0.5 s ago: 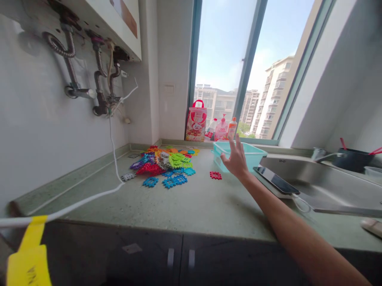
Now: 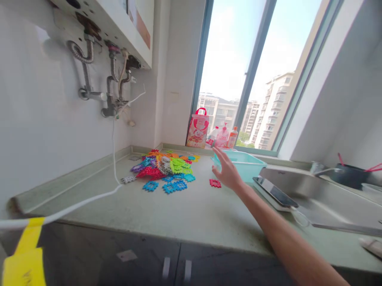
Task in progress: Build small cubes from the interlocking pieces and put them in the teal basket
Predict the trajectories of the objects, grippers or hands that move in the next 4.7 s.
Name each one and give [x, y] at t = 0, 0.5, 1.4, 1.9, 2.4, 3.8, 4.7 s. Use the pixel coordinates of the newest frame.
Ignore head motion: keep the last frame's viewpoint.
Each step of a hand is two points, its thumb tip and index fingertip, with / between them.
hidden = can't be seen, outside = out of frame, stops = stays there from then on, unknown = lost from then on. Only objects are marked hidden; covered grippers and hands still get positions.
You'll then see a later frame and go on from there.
pile of colorful interlocking pieces: [162, 166] [162, 166] [144, 158] [143, 155] [140, 158] [137, 165] [138, 165]
right hand: [216, 168]/[215, 150] [203, 181]/[206, 170] [161, 171]/[163, 163] [201, 154]/[210, 155] [192, 160]/[192, 159] [164, 156]/[164, 158] [195, 189]/[189, 184]

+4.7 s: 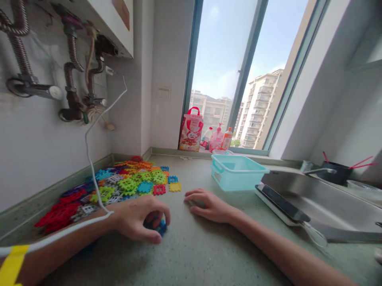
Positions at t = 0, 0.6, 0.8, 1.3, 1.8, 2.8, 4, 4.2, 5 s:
pile of colorful interlocking pieces: [110, 189] [132, 194] [130, 191] [124, 186] [125, 186] [129, 183] stops
gray square piece: hidden [129, 207] [129, 207] [129, 207] [129, 207] [184, 199] [142, 208] stops
left hand: [162, 254]/[166, 231] [152, 189]/[157, 180] [118, 193]/[124, 189] [101, 209]/[104, 199] [97, 220]/[119, 197] [179, 193]/[168, 193] [147, 191]/[141, 195] [143, 182]/[136, 186] [123, 185]/[134, 181]
right hand: [191, 212]/[183, 204] [191, 214]/[182, 205] [192, 215]/[183, 206] [192, 215]/[183, 206] [191, 215]/[182, 206] [191, 210]/[186, 200] [191, 214]/[186, 207] [191, 215]/[184, 205] [188, 229]/[177, 213]

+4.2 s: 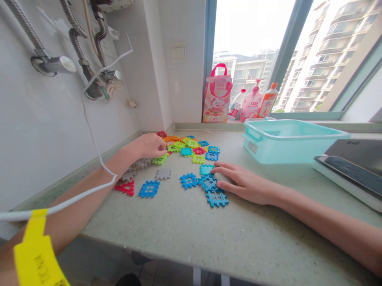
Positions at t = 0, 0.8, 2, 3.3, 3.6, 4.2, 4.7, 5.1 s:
pile of colorful interlocking pieces: [152, 154] [153, 154] [157, 150] [137, 155] stops
blue square piece: [149, 189] [149, 189] [149, 189] [149, 189] [148, 197] hidden hidden hidden
blue square piece: [217, 198] [216, 199] [217, 198] [208, 217] stops
blue square piece: [189, 180] [189, 180] [189, 180] [197, 187] [192, 185] [192, 185] [206, 181] [213, 179]
left hand: [166, 152]/[161, 156] [150, 155]/[160, 153] [160, 155]/[168, 158] [164, 169]/[166, 164] [154, 194]/[162, 179] [195, 163]/[201, 153] [188, 144]/[187, 143] [209, 140]/[209, 142]
right hand: [217, 185]/[210, 175] [214, 197]/[202, 181] [213, 199]/[201, 182] [203, 193]/[192, 181] [202, 221]/[186, 203] [204, 202]/[193, 184] [209, 192]/[203, 180] [215, 188]/[211, 180]

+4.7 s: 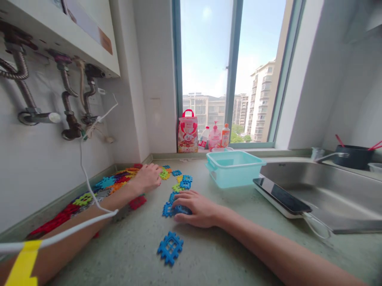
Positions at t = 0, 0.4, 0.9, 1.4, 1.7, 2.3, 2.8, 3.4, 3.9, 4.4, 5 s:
blue square piece: [168, 211] [178, 208] [180, 224] stops
blue square piece: hidden hidden hidden hidden [160, 191] [164, 189] [169, 190] [168, 189] [168, 189] [175, 201] [175, 203]
lime green square piece: [178, 188] [178, 188] [185, 199] [175, 204] [162, 203] [162, 203] [158, 198] hidden hidden hidden hidden
left hand: [161, 176]/[162, 174] [182, 170]/[183, 172] [178, 191]/[186, 191] [178, 207]/[176, 202] [159, 201]/[173, 194] [169, 191]/[165, 189] [158, 196]/[174, 192] [162, 184]/[169, 181] [173, 189]/[175, 185] [172, 207]/[174, 208] [181, 210]/[180, 209]
right hand: [174, 222]/[172, 211] [180, 217]/[179, 210] [193, 191]/[190, 185] [192, 198]/[188, 195] [187, 200]/[184, 197] [186, 202]/[184, 204] [186, 204]/[184, 204] [176, 225]/[169, 218] [201, 190]/[199, 192] [201, 201]/[200, 204] [197, 209]/[196, 209]

